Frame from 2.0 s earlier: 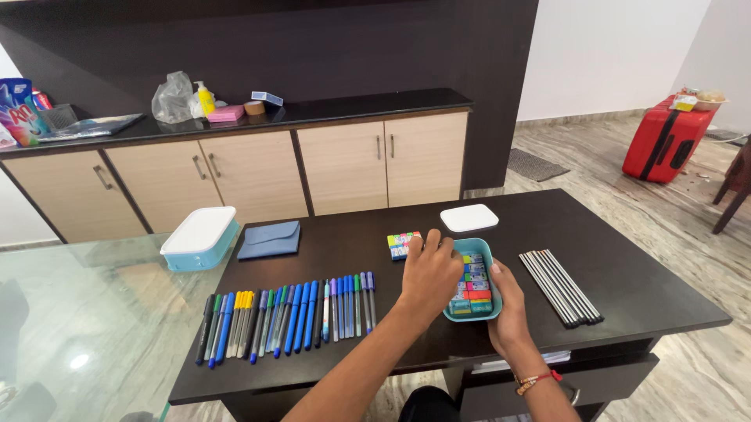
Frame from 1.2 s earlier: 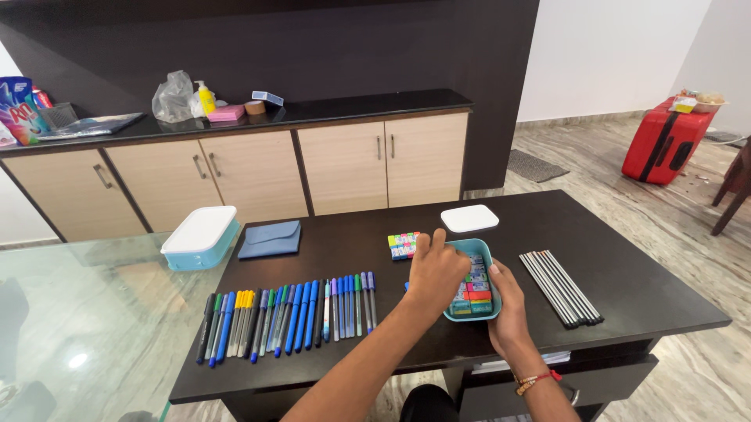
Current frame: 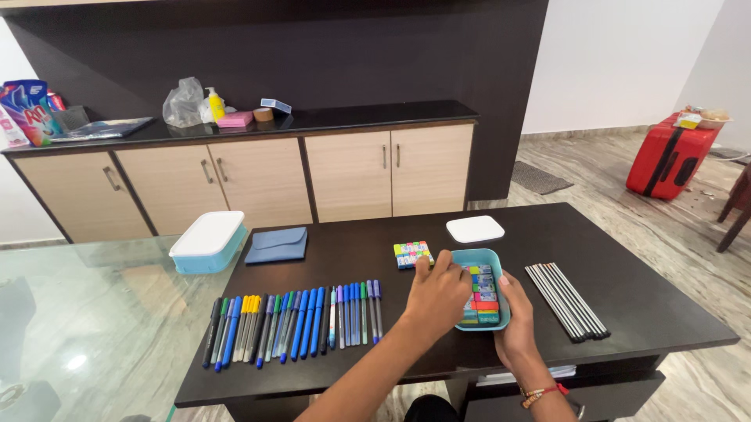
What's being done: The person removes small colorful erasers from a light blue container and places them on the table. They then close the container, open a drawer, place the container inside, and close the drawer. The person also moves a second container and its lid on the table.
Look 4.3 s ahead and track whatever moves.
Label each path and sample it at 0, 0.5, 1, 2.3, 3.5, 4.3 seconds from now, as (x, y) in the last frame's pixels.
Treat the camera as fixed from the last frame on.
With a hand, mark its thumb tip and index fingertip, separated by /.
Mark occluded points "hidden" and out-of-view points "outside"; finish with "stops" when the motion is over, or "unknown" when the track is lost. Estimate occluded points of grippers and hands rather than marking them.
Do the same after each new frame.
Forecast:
left hand: (452, 292)/(457, 288) (454, 294)/(459, 284) (469, 294)/(468, 279) (468, 272)/(463, 260) (395, 250)/(394, 241) (396, 250)/(398, 235)

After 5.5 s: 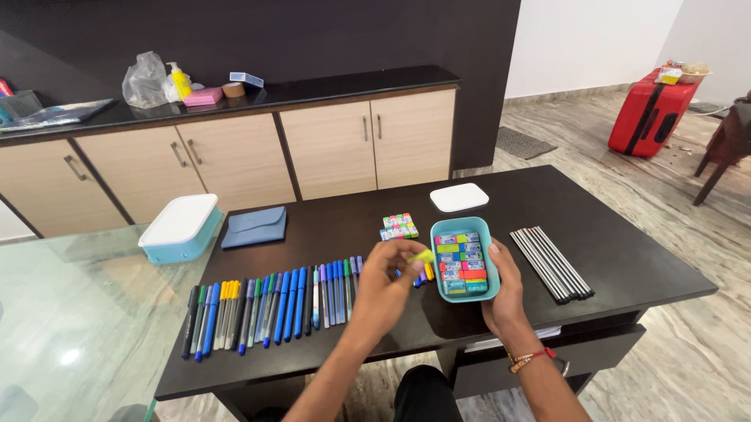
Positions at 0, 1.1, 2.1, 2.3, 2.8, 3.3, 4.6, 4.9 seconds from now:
yellow-green eraser: (424, 257) (481, 286) stops
blue eraser in white sleeve: (385, 236) (385, 236) (385, 236) (385, 236) (385, 236) (385, 235) (444, 258) (458, 270)
left hand: (425, 261)/(424, 251) (469, 285)/(473, 283) (449, 273)/(474, 254) (416, 239)/(428, 228) (381, 237)/(377, 214) (386, 242)/(386, 215) (452, 268)/(449, 252) (459, 278)/(460, 267)

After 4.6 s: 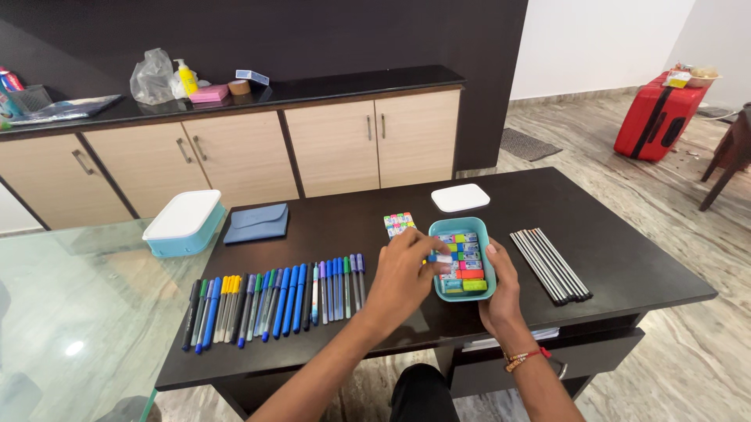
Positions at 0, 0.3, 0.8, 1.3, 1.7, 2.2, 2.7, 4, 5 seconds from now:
blue eraser in white sleeve: (440, 258) (454, 270) (457, 285) (455, 289) (456, 289) (456, 289) (449, 288) stops
left hand: (448, 267)/(444, 252) (455, 278)/(456, 267) (453, 285)/(451, 282) (445, 289)/(447, 285) (446, 292)/(445, 286) (447, 292)/(443, 292) (425, 260)/(419, 257) (375, 227)/(371, 218) (377, 231)/(385, 211)

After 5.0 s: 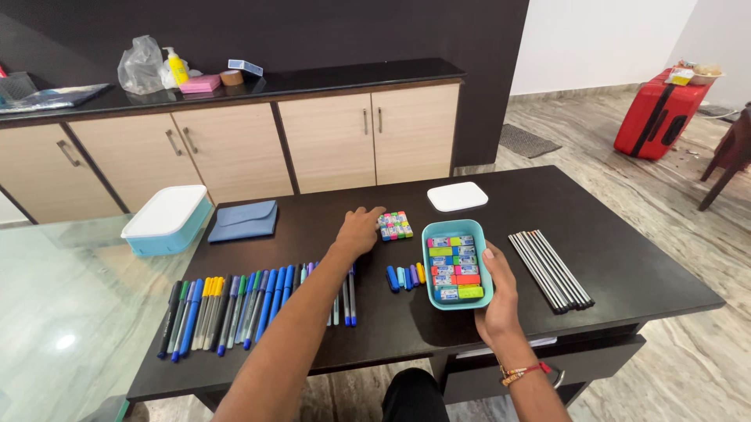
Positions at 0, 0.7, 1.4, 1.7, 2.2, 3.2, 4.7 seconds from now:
green eraser in white sleeve: (381, 220) (380, 220) (379, 226) (372, 225) (369, 222) (393, 268) (471, 281)
left hand: (374, 229)/(383, 210) (382, 226)/(377, 216) (372, 230)/(373, 218) (371, 226)/(362, 213) (367, 225)/(363, 221) (400, 273)/(399, 263) (451, 287)/(461, 282)

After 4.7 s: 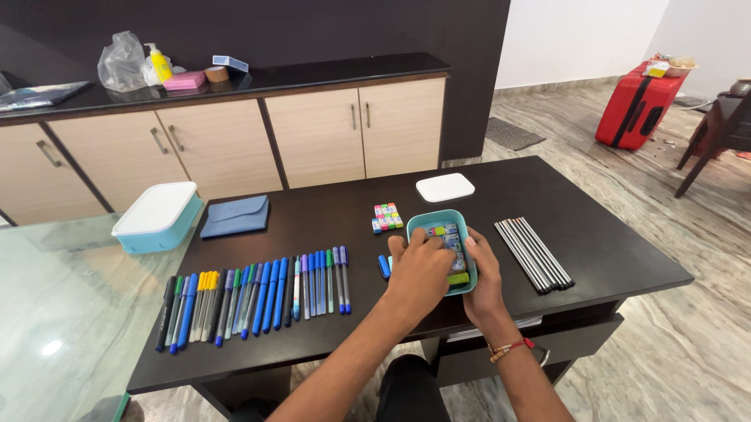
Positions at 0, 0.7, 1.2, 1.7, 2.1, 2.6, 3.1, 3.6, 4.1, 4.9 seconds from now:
left hand: (437, 274)/(446, 269) (437, 274)/(448, 265) (439, 270)/(449, 262) (435, 277)/(449, 265) (424, 267)/(426, 255) (349, 275)/(352, 262) (346, 282)/(348, 269) (357, 297)/(352, 273) (356, 298)/(354, 276) (352, 236)/(347, 223)

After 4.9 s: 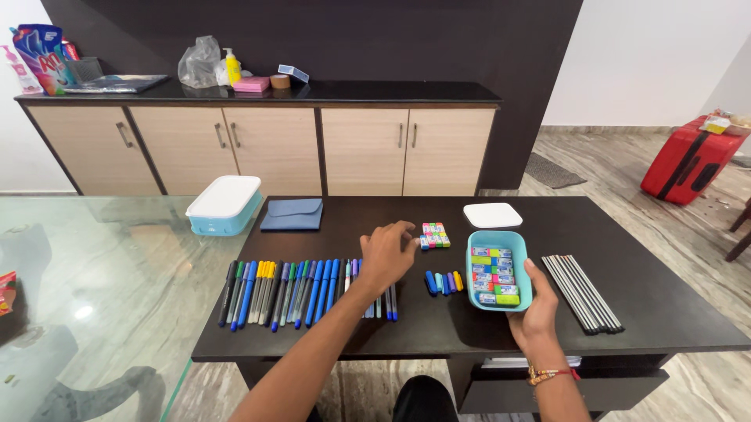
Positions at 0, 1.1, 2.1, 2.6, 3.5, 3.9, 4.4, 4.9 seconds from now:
blue eraser in white sleeve: (424, 243) (430, 239) (417, 243) (446, 270) (482, 275) (484, 282) stops
left hand: (416, 243)/(412, 230) (429, 246)/(431, 220) (419, 243)/(420, 232) (449, 272)/(454, 263) (483, 281)/(483, 273) (469, 291)/(474, 288) stops

